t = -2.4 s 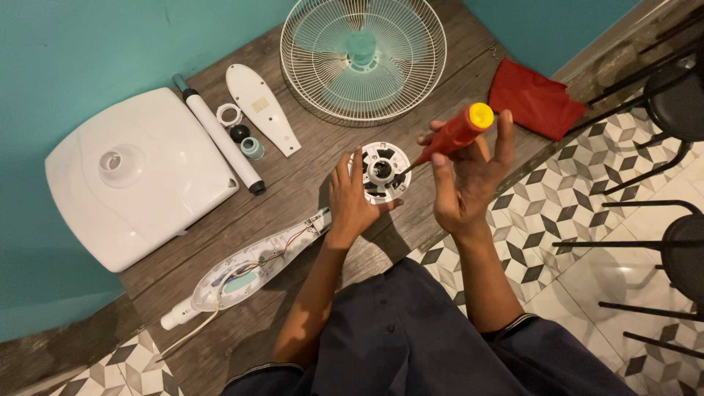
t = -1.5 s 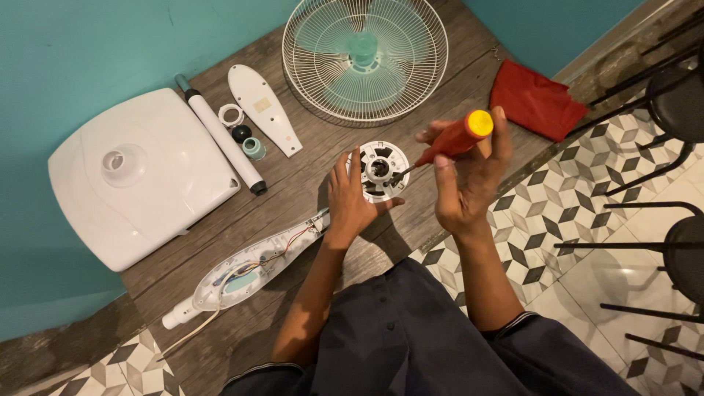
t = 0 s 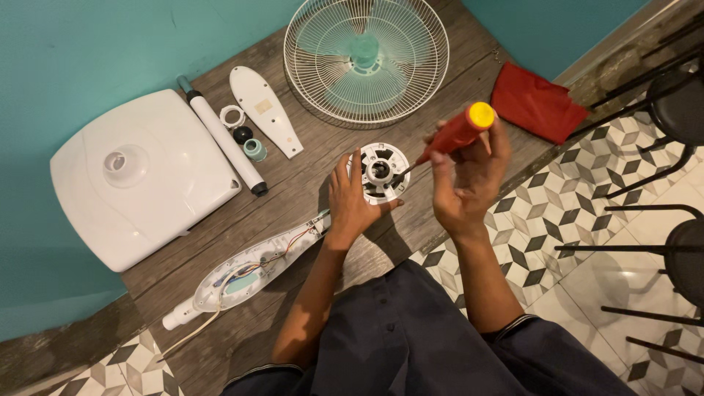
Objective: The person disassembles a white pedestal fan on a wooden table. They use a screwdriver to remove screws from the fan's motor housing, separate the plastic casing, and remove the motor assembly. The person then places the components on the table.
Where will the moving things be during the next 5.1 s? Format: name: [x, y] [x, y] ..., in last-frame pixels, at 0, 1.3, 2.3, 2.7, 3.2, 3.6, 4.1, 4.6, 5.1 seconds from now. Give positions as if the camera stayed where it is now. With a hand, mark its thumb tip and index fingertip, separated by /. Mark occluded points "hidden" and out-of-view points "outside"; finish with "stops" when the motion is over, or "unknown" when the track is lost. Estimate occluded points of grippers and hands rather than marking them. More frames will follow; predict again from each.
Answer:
red screwdriver with yellow cap: [449, 136] [450, 138] [451, 133] [439, 128] [451, 134] [456, 137] [492, 134] [479, 143] [460, 147]
right hand: [434, 153]/[486, 116] [432, 152]/[482, 115] [436, 150]/[474, 115] [429, 147]/[465, 110] [440, 151]/[484, 115] [440, 151]/[483, 117] [477, 141]/[534, 117] [460, 150]/[511, 128] [436, 159]/[504, 123]

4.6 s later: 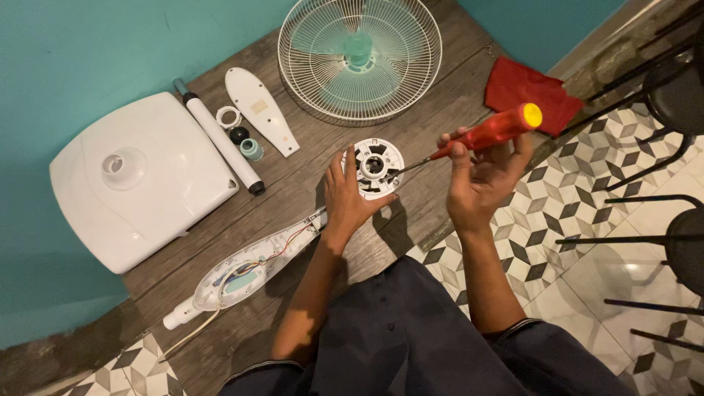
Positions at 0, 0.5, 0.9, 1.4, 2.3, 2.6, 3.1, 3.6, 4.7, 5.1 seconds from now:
red screwdriver with yellow cap: [475, 139] [456, 143] [457, 138] [460, 137] [521, 155] [521, 160] [519, 144] [495, 138] [486, 168] [474, 178]
white fan motor housing: [374, 168] [375, 169] [376, 170] [376, 170] [379, 174] [381, 172] [381, 167] [375, 179] [387, 175] [386, 169]
left hand: [397, 201]/[350, 148] [401, 202]/[352, 148] [400, 204]/[354, 149] [398, 205]/[355, 149] [399, 204]/[359, 150] [400, 199]/[368, 147] [410, 183]/[379, 135] [415, 186]/[363, 159] [390, 200]/[393, 178] [387, 215]/[387, 177]
right hand: [457, 146]/[508, 123] [432, 155]/[500, 118] [436, 152]/[496, 109] [447, 150]/[494, 113] [525, 156]/[598, 151] [538, 158]/[570, 153] [548, 138]/[564, 138] [520, 124]/[524, 126] [512, 157]/[514, 159] [501, 169]/[503, 172]

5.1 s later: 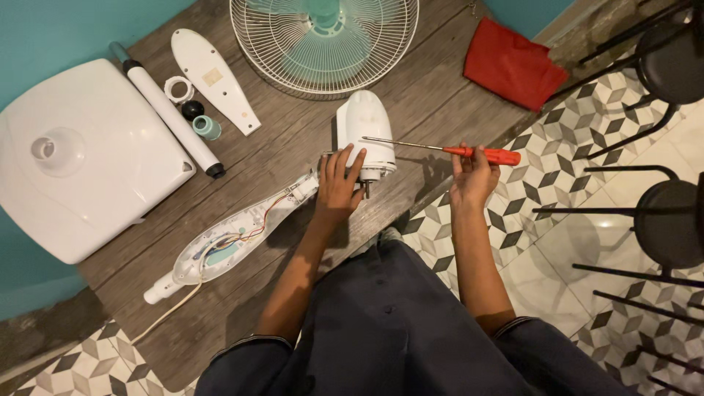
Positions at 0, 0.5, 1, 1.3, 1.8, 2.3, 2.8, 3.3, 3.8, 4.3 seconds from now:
red screwdriver with yellow cap: [454, 151] [438, 161] [453, 157] [466, 140] [494, 97] [535, 25] [520, 24] [523, 18] [516, 14] [516, 14]
left hand: [364, 190]/[362, 151] [363, 180]/[340, 142] [370, 142]/[370, 133] [395, 109]/[394, 103] [442, 62]/[422, 38] [476, 85]/[457, 55] [474, 98]/[454, 61] [470, 98]/[451, 60] [463, 103]/[456, 69] [451, 133]/[448, 100]
right hand: [483, 142]/[485, 144] [466, 153]/[468, 154] [478, 150]/[512, 161] [514, 142]/[514, 147] [544, 102]/[535, 109] [577, 29]/[562, 43] [558, 21]/[545, 36] [547, 33]/[560, 36] [486, 93]/[497, 66] [463, 113]/[477, 84]

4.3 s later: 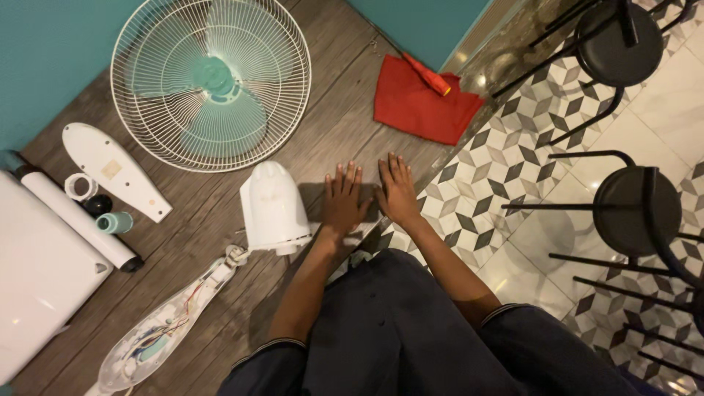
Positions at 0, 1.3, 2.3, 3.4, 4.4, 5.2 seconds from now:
left hand: [371, 199]/[359, 167] [302, 278]/[301, 256] [262, 248]/[240, 218] [264, 289]/[210, 220] [259, 274]/[217, 216] [257, 271]/[222, 216]
right hand: [372, 186]/[379, 154] [301, 253]/[303, 225] [295, 227]/[301, 209] [280, 227]/[290, 229] [210, 229]/[221, 214] [206, 207]/[214, 203]

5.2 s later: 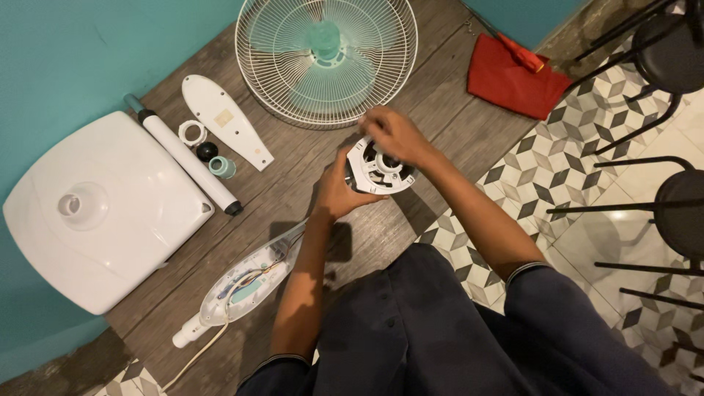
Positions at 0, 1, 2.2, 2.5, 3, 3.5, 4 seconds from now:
white fan motor housing: [381, 164] [382, 162] [390, 174] [389, 173] [389, 170] [396, 200] [405, 213]
left hand: [385, 197]/[357, 146] [388, 197]/[359, 144] [391, 202]/[370, 168] [390, 204]/[373, 167] [389, 207]/[368, 165] [386, 235]/[378, 176] [392, 241]/[379, 200]
right hand: [364, 124]/[362, 127] [389, 133]/[394, 128] [362, 173]/[368, 151] [357, 170]/[366, 151] [366, 159]/[369, 151] [377, 184]/[379, 173] [367, 213]/[380, 189]

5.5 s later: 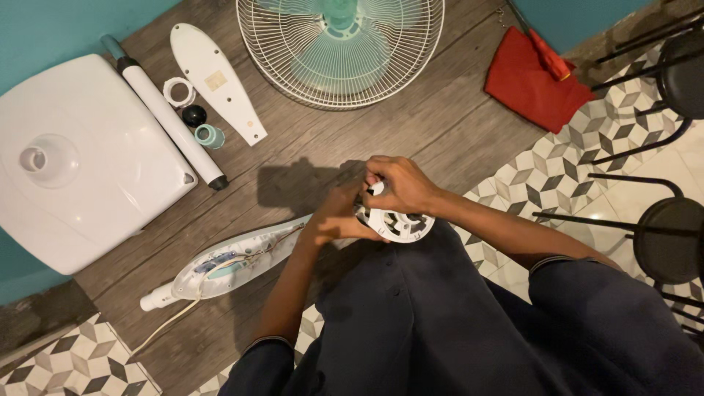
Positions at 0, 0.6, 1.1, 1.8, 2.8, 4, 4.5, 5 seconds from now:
white fan neck column with wires: [228, 264] [228, 274] [227, 281] [225, 279] [234, 273] [240, 272] [232, 275] [234, 274]
left hand: [383, 238]/[374, 188] [382, 246]/[362, 177] [382, 240]/[372, 180] [380, 240]/[366, 177] [389, 243]/[374, 189] [398, 249]/[375, 178] [387, 247]/[388, 183] [390, 245]/[386, 181]
right hand: [368, 198]/[376, 184] [360, 201]/[379, 181] [351, 200]/[373, 179] [352, 201]/[370, 178] [359, 214]/[373, 187] [385, 174]/[399, 170] [371, 215]/[396, 186] [379, 210]/[397, 186]

